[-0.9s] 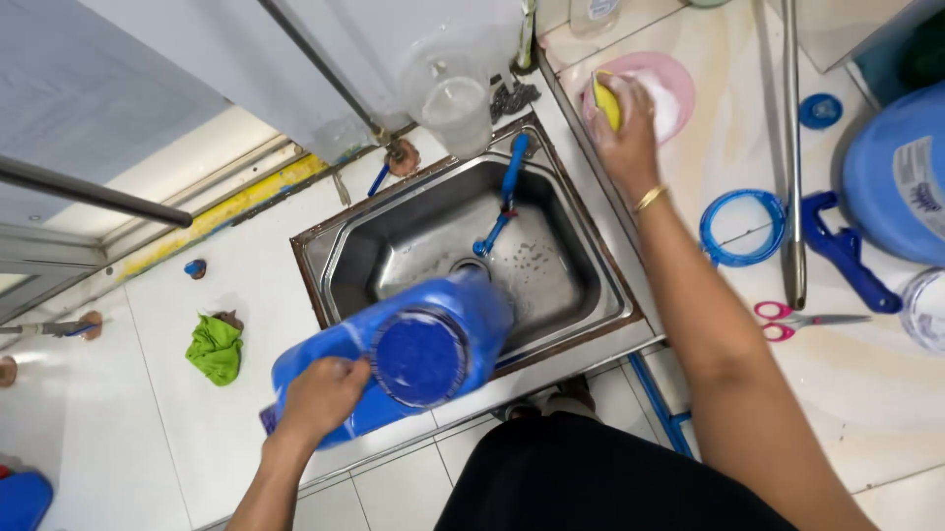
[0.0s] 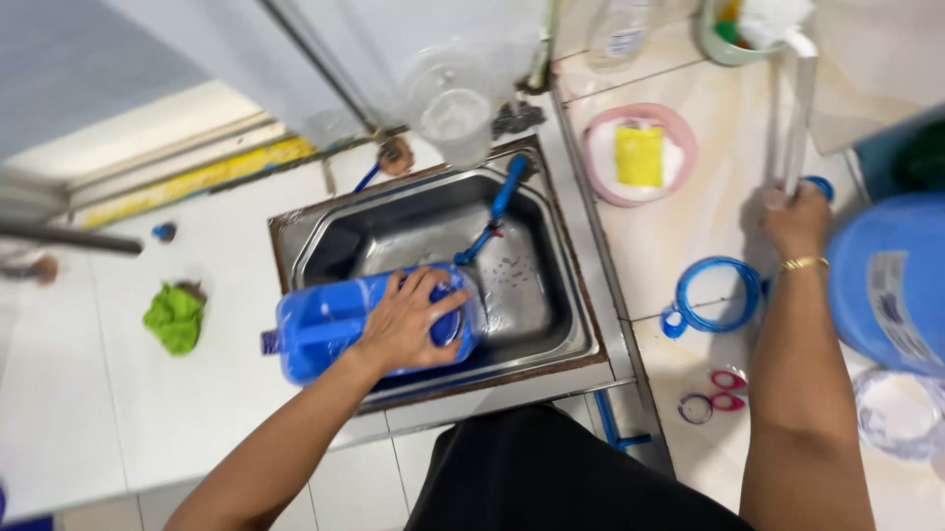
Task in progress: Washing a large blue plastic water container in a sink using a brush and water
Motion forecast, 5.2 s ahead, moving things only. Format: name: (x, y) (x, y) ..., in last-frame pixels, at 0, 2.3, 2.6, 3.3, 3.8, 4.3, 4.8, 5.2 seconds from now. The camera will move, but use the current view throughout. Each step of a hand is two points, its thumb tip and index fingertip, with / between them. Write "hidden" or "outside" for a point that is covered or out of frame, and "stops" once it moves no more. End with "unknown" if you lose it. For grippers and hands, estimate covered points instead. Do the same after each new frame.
large blue plastic water container: (376, 324) (373, 320) (376, 317) (384, 313) (389, 321) (397, 311) (399, 310) (398, 297)
white brush with long steel handle: (796, 148) hidden (852, 90) (805, 103) (779, 111) (716, 189) stops
blue faucet valve lever: (368, 177) (368, 177) (368, 177) (368, 177) (368, 177) (368, 177) (397, 158) (368, 178)
left hand: (458, 345)/(468, 294) (460, 294)/(440, 246) (466, 290)/(440, 233) (463, 300)/(459, 243) (428, 297)/(375, 242) (373, 288)/(367, 304) (376, 293)/(367, 305) (403, 286)/(383, 263)

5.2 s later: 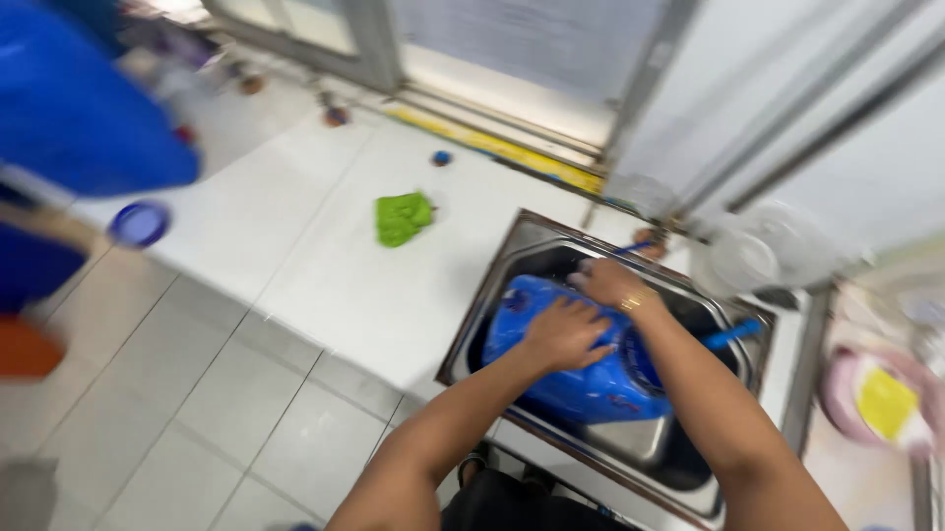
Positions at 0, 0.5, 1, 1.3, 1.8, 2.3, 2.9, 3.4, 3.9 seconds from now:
large blue plastic water container: (579, 351) (584, 353) (579, 358) (560, 351) (548, 328) (554, 335) (561, 343) (564, 351) (567, 352)
left hand: (613, 351)/(608, 321) (664, 288)/(653, 288) (635, 312)/(626, 316) (607, 312)/(590, 321) (586, 269)/(567, 282) (598, 306)/(576, 311) (601, 322)/(579, 339) (605, 334)/(581, 340) (603, 338)/(582, 348)
right hand: (571, 273)/(583, 283) (634, 221)/(648, 248) (645, 278)/(647, 295) (610, 271)/(619, 283) (585, 289)/(626, 260) (589, 338)/(600, 292) (602, 354)/(641, 307) (629, 393)/(609, 338) (619, 393)/(618, 322)

